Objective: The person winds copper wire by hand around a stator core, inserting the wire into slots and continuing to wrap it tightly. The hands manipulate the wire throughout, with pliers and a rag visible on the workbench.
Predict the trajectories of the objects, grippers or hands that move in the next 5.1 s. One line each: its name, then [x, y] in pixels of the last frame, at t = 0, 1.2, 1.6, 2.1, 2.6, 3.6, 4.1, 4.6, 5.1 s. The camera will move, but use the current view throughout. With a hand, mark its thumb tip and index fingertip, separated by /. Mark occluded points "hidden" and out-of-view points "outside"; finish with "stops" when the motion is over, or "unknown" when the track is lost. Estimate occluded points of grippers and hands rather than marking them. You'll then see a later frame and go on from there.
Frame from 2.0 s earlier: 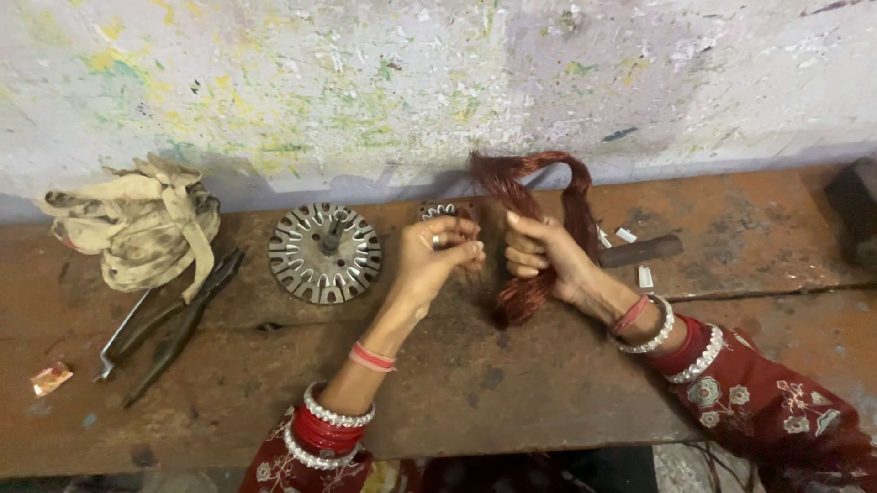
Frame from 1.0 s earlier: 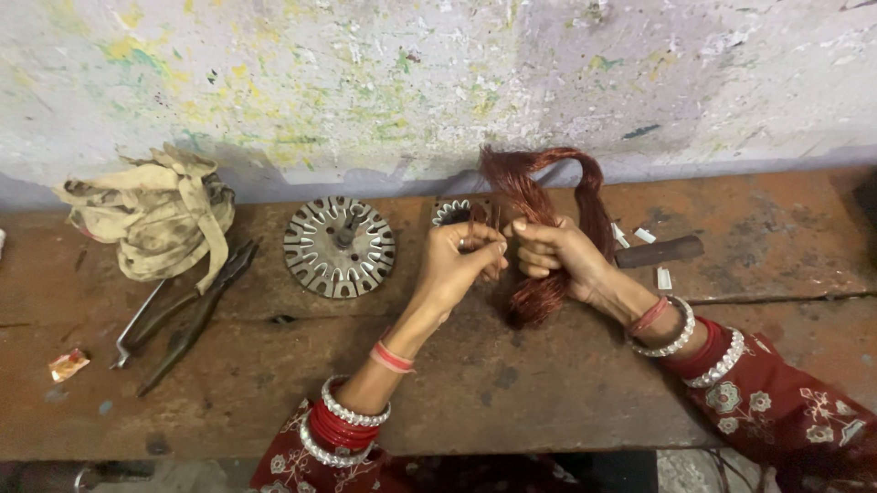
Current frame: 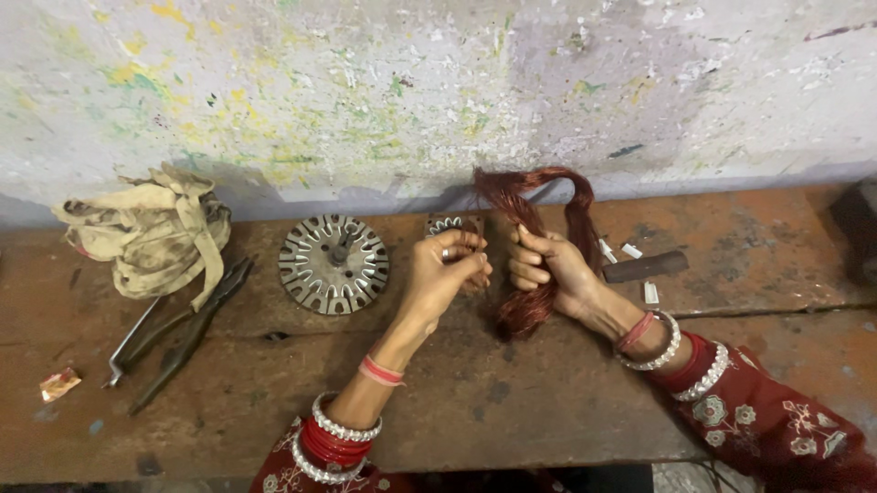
left hand: [484, 256]/[485, 246] [488, 264]/[481, 248] [496, 268]/[481, 248] [496, 271]/[481, 250] [494, 270]/[480, 251] [500, 272]/[482, 223] [480, 247]/[486, 244] [484, 256]/[485, 246] [499, 268]/[493, 251]
right hand: [524, 226]/[518, 242] [506, 241]/[507, 251] [504, 242]/[507, 250] [504, 246]/[508, 251] [517, 234]/[508, 242] [501, 241]/[512, 252] [528, 219]/[517, 233] [527, 221]/[520, 236] [514, 234]/[523, 242]

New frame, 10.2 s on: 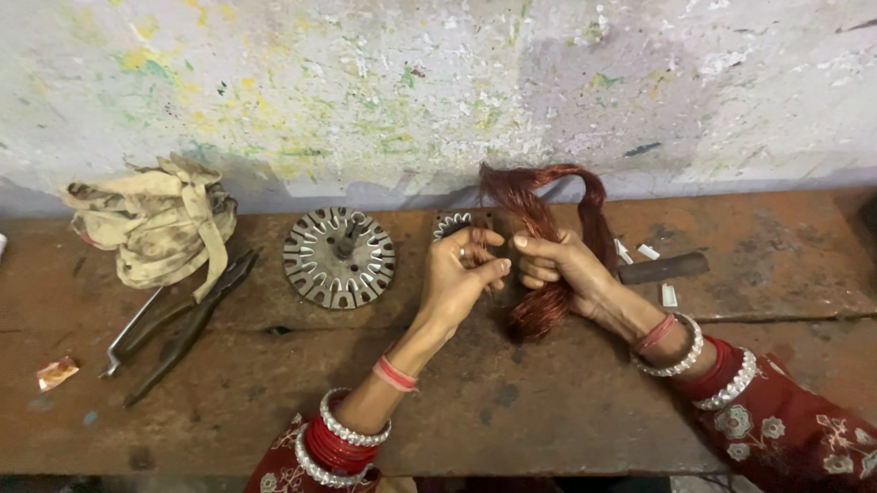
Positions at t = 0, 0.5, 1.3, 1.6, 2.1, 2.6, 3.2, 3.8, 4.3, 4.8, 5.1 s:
left hand: [505, 264]/[502, 245] [500, 259]/[497, 244] [508, 271]/[496, 251] [511, 272]/[499, 249] [509, 267]/[497, 245] [505, 266]/[497, 248] [502, 265]/[497, 246] [500, 251]/[502, 251] [501, 250]/[503, 253] [494, 248]/[496, 254] [492, 246]/[495, 253]
right hand: [519, 238]/[522, 244] [526, 234]/[532, 249] [519, 236]/[530, 252] [519, 241]/[535, 256] [518, 251]/[514, 253] [516, 249]/[512, 254] [516, 251]/[510, 252] [510, 260]/[507, 259] [508, 260]/[506, 263] [512, 255]/[511, 257] [512, 250]/[516, 256]

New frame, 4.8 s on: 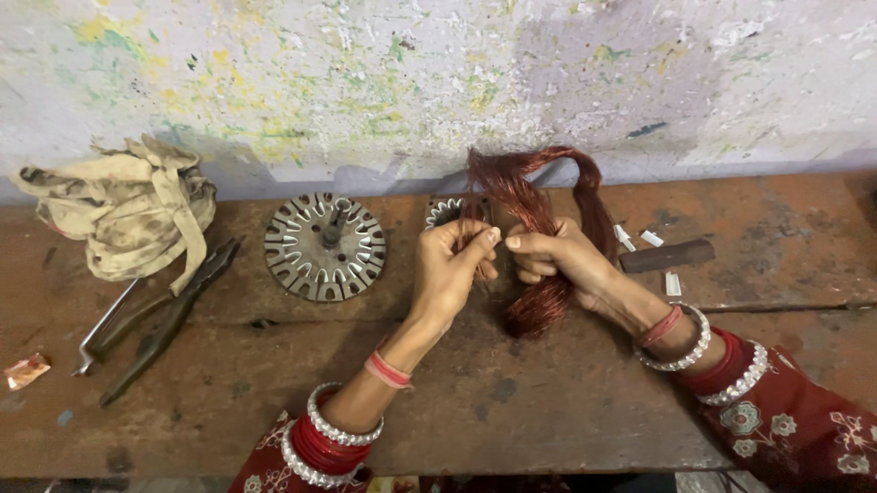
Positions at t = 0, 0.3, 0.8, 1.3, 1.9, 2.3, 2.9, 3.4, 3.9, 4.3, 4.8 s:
left hand: [493, 233]/[496, 240] [491, 231]/[494, 239] [493, 232]/[497, 235] [503, 250]/[503, 255] [502, 249]/[504, 251] [494, 241]/[497, 246] [494, 247]/[497, 239] [504, 253]/[502, 247] stops
right hand: [513, 241]/[511, 243] [513, 235]/[518, 242] [512, 241]/[509, 246] [515, 235]/[528, 243] [521, 226]/[511, 240] [523, 220]/[521, 238] [534, 212]/[528, 231] [514, 236]/[505, 234] [516, 233]/[515, 237] [515, 236]/[510, 236] [514, 231]/[516, 243]

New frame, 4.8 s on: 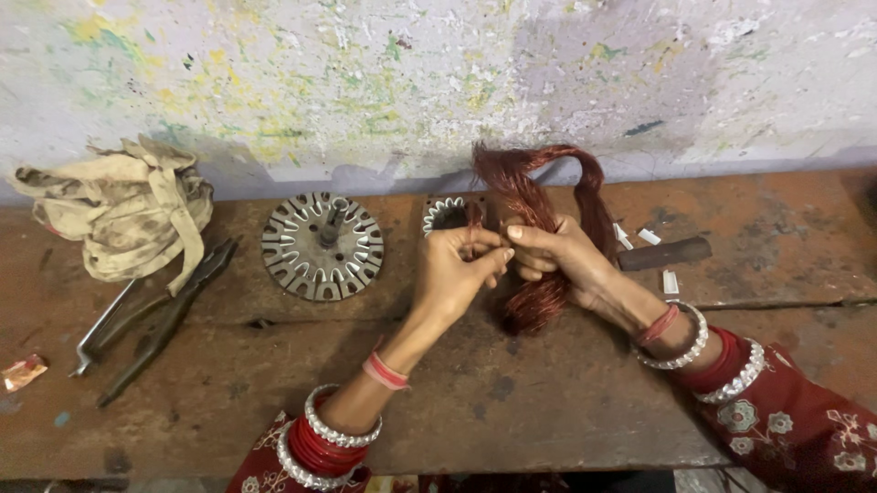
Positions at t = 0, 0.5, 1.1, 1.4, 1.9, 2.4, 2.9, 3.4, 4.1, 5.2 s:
left hand: [503, 253]/[502, 247] [503, 247]/[502, 245] [490, 239]/[495, 237] [490, 244]/[495, 235] [505, 252]/[495, 220] [494, 251]/[492, 220] [496, 254]/[491, 221] [501, 258]/[492, 222] stops
right hand: [511, 230]/[513, 242] [518, 226]/[536, 239] [523, 220]/[518, 232] [524, 213]/[539, 237] [510, 239]/[505, 238] [513, 231]/[518, 238] [514, 229]/[521, 238] [510, 233]/[505, 232] [511, 230]/[515, 237] [510, 241]/[505, 241]

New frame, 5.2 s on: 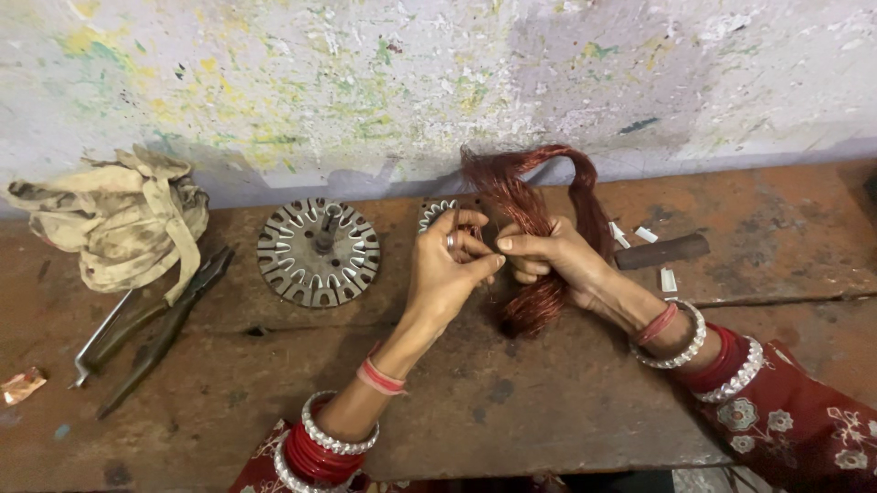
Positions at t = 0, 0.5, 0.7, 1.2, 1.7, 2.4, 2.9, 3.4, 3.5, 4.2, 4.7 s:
left hand: [499, 259]/[485, 221] [495, 254]/[483, 220] [495, 253]/[483, 221] [494, 252]/[483, 218] [500, 254]/[486, 221] [502, 260]/[488, 222] [501, 258]/[487, 221] [484, 247]/[488, 221] [482, 250]/[487, 223] [504, 260]/[488, 211] [506, 260]/[492, 213]
right hand: [506, 243]/[501, 243] [507, 240]/[503, 241] [509, 237]/[504, 238] [509, 235]/[510, 243] [509, 235]/[513, 242] [513, 226]/[509, 242] [510, 234]/[511, 241] [518, 221]/[515, 238] [523, 221]/[513, 234] [503, 238]/[496, 240] [508, 237]/[503, 241]

